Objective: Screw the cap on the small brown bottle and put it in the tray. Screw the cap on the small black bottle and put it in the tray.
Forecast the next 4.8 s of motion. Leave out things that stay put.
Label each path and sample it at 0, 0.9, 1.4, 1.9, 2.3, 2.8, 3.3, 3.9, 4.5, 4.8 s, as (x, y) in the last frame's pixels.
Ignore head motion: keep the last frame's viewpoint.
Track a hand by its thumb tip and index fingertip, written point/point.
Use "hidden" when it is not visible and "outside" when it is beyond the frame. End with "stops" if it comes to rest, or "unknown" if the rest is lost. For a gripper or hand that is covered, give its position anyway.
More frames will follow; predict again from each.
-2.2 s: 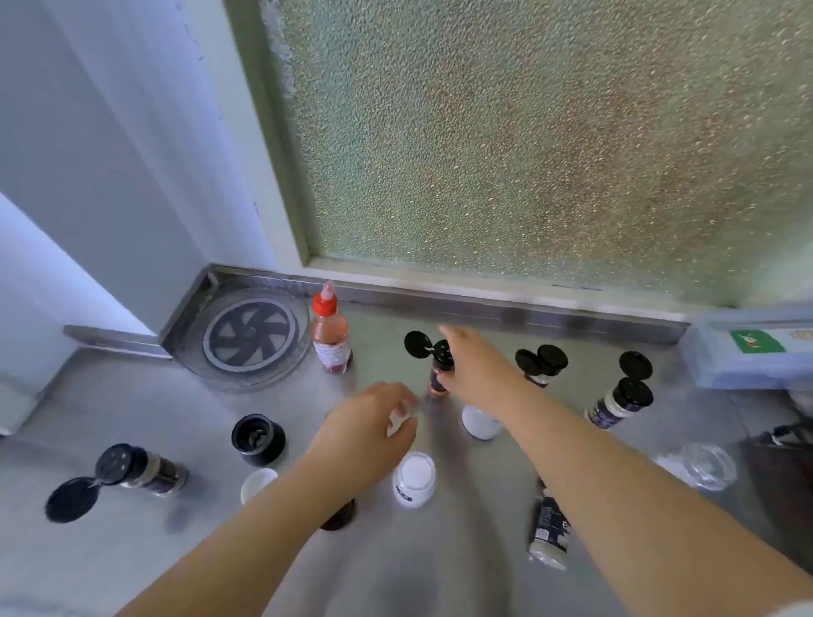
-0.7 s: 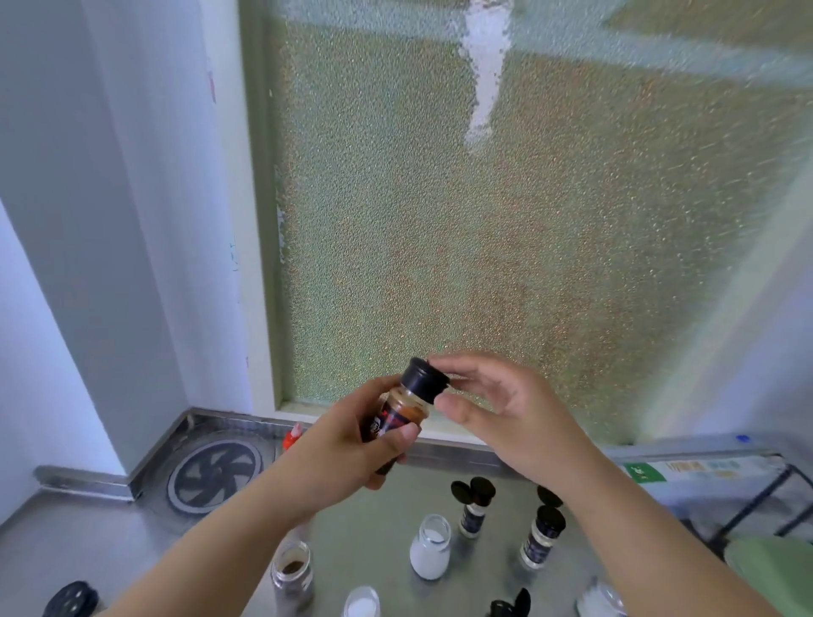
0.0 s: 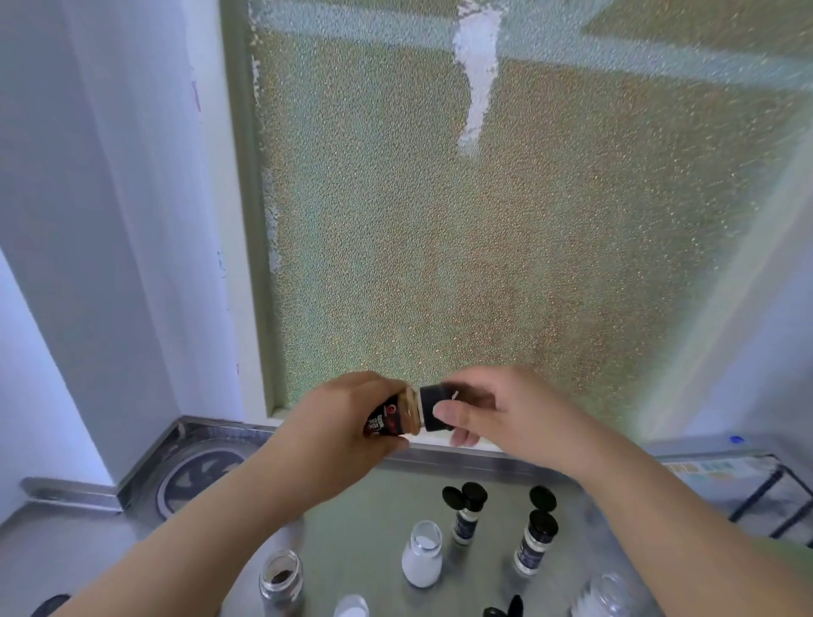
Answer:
small brown spice bottle with black cap: (404, 412) (390, 413) (385, 419) (375, 428) (314, 431) (178, 456) (180, 498) (186, 498) stops
left hand: (407, 442)/(417, 394) (398, 443)/(407, 395) (401, 449)/(405, 398) (399, 454)/(395, 414) (330, 457)/(328, 421) (191, 455)/(187, 422) (182, 502)/(183, 473) (340, 471)/(340, 441) (444, 508)/(446, 476) (423, 503)/(424, 471)
right hand: (428, 408)/(427, 406) (422, 407)/(408, 414) (407, 425)/(402, 393) (384, 422)/(386, 392) (318, 432)/(319, 396) (200, 461)/(202, 413) (258, 503)/(250, 487) (373, 496)/(370, 467) (466, 516)/(466, 465) (464, 501)/(464, 476)

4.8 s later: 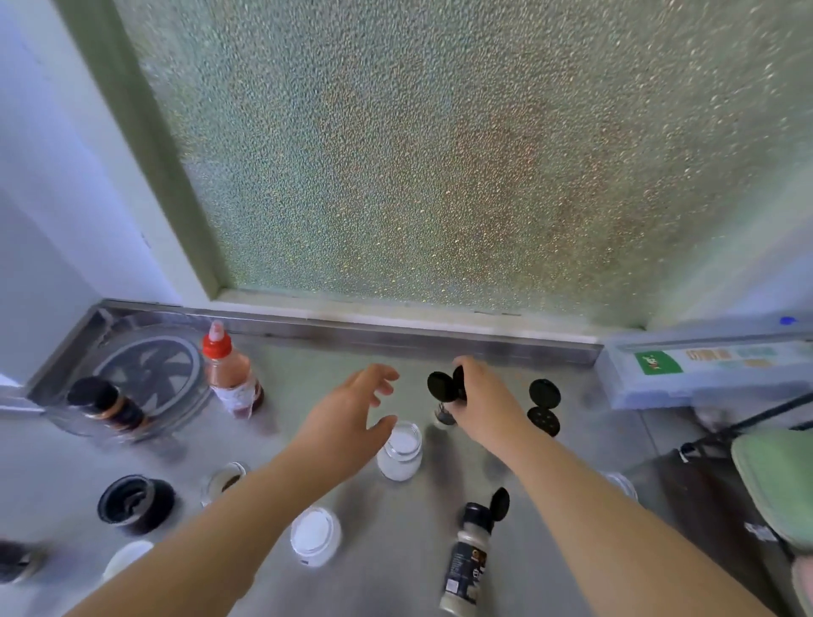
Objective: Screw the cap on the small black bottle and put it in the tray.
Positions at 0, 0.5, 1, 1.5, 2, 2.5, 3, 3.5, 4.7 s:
small black-labeled spice bottle with flip cap: (451, 397) (467, 268) (423, 293) (401, 374) (284, 359) (294, 363) (319, 365) (318, 358) (165, 392)
left hand: (395, 412)/(399, 373) (490, 318)/(493, 248) (458, 343)/(484, 273) (433, 480)/(450, 235) unknown
right hand: (451, 398)/(453, 368) (448, 239)/(469, 205) (478, 223)/(450, 225) unknown

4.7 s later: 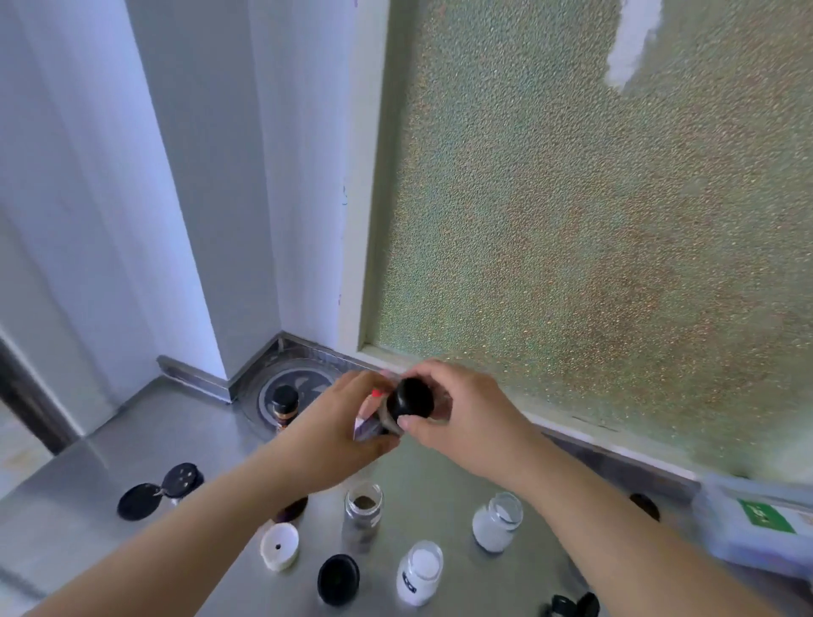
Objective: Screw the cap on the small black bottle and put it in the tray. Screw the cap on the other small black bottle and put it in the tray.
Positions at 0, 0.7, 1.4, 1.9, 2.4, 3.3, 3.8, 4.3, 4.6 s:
small black-labeled spice bottle with flip cap: (394, 410) (311, 403) stops
small black-labeled spice bottle with flip cap: (621, 548) (621, 548) (621, 548) (621, 548) (621, 543) (551, 399) (510, 380) (514, 382) (510, 408)
left hand: (399, 435)/(400, 389) (262, 405)/(268, 383) (371, 405)/(376, 381) (612, 525)/(618, 492) (610, 553)/(603, 521) (561, 417)/(575, 382) (530, 382)/(537, 378) (530, 405)/(537, 380) (538, 443)/(532, 403)
right hand: (398, 424)/(395, 380) (307, 399)/(303, 381) (384, 406)/(386, 362) (653, 543)/(674, 515) (631, 545)/(636, 552) (602, 363)/(558, 342) (559, 363)/(542, 311) (562, 404)/(534, 330) (557, 434)/(544, 380)

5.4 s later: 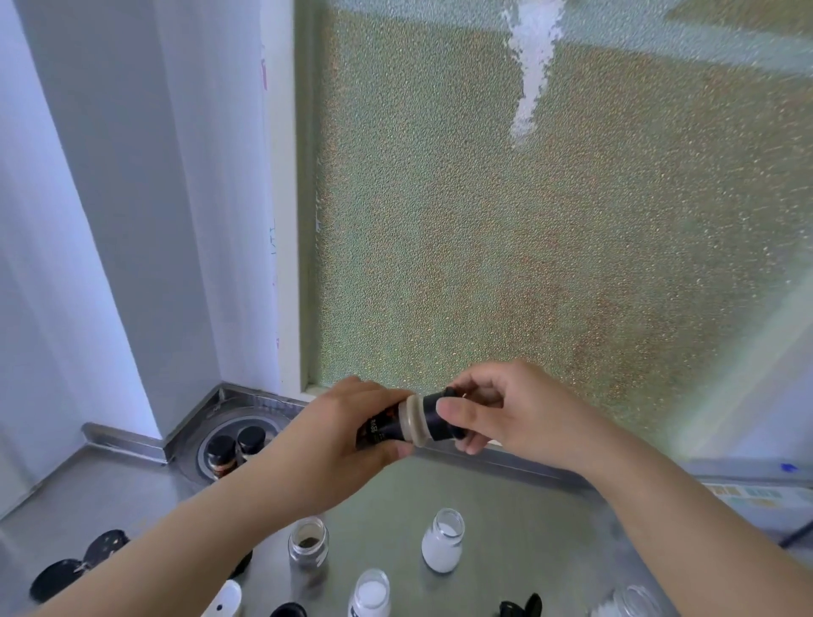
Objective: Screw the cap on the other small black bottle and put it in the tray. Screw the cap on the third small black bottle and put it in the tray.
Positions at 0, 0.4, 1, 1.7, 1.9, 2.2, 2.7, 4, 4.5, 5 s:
small black-labeled spice bottle with flip cap: (409, 420) (407, 406) (414, 400) (405, 399) (406, 402) (376, 409) (300, 442) (275, 432) stops
small black-labeled spice bottle with flip cap: (511, 611) (511, 611) (511, 611) (511, 611) (511, 611) (511, 611) (511, 611) (511, 611) (511, 611) outside
left hand: (421, 446)/(429, 398) (412, 429)/(430, 395) (427, 425)/(434, 385) (417, 428)/(427, 377) (419, 431)/(425, 378) (388, 428)/(394, 395) (294, 466)/(295, 429) (241, 428)/(245, 410) (474, 520)/(475, 500) outside/(495, 615)
right hand: (436, 414)/(437, 407) (443, 424)/(424, 378) (435, 402)/(434, 386) (432, 417)/(419, 369) (425, 402)/(412, 376) (395, 420)/(376, 364) (281, 451)/(279, 410) (296, 413)/(295, 380) (559, 555)/(556, 516) (546, 616)/(552, 605)

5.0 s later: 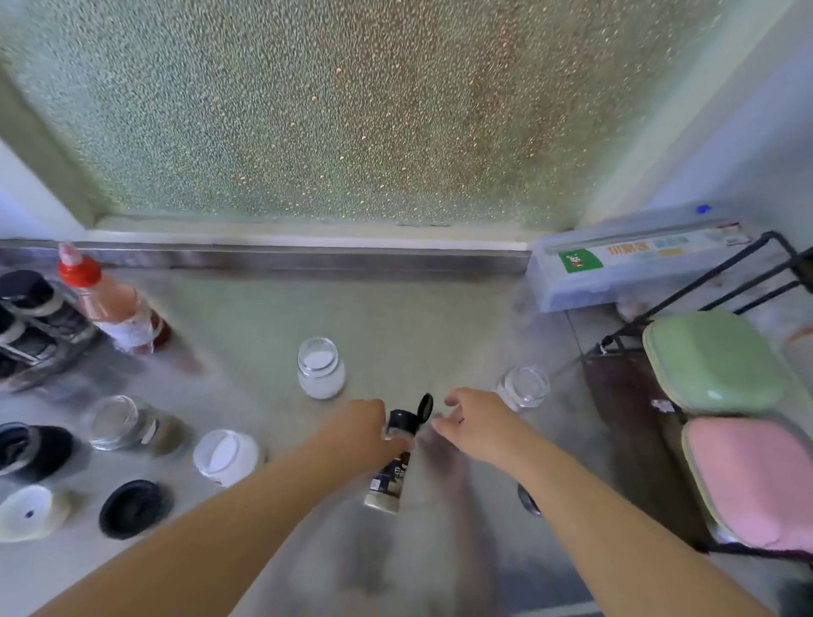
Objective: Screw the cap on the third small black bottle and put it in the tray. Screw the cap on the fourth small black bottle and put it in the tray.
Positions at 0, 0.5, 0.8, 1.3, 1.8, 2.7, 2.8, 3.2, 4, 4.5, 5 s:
small black-labeled spice bottle with flip cap: (391, 463) (402, 397) (301, 196) hidden hidden hidden hidden outside outside outside outside
left hand: (408, 431)/(379, 429) (423, 398)/(401, 383) (367, 280)/(362, 212) outside outside outside unknown
right hand: (435, 416)/(445, 400) (435, 368)/(429, 329) (428, 213)/(387, 124) unknown

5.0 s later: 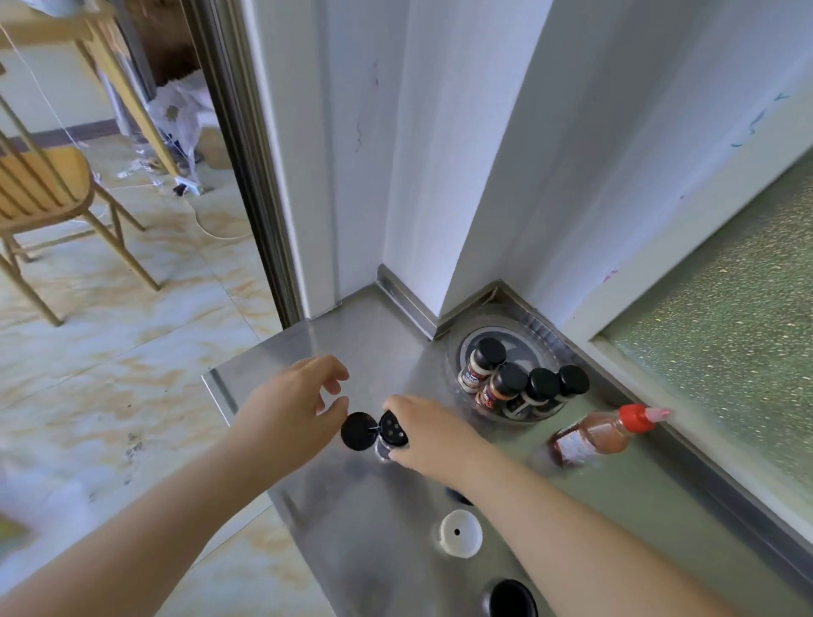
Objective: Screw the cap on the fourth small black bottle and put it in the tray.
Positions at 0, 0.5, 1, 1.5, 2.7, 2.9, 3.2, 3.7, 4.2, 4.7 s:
black-labeled bottle of brownish spice with flip cap: (391, 436) (511, 404) outside hidden hidden outside outside hidden hidden hidden
left hand: (346, 392)/(352, 374) (482, 443)/(477, 358) outside unknown
right hand: (386, 444)/(391, 417) (489, 406)/(512, 357) unknown

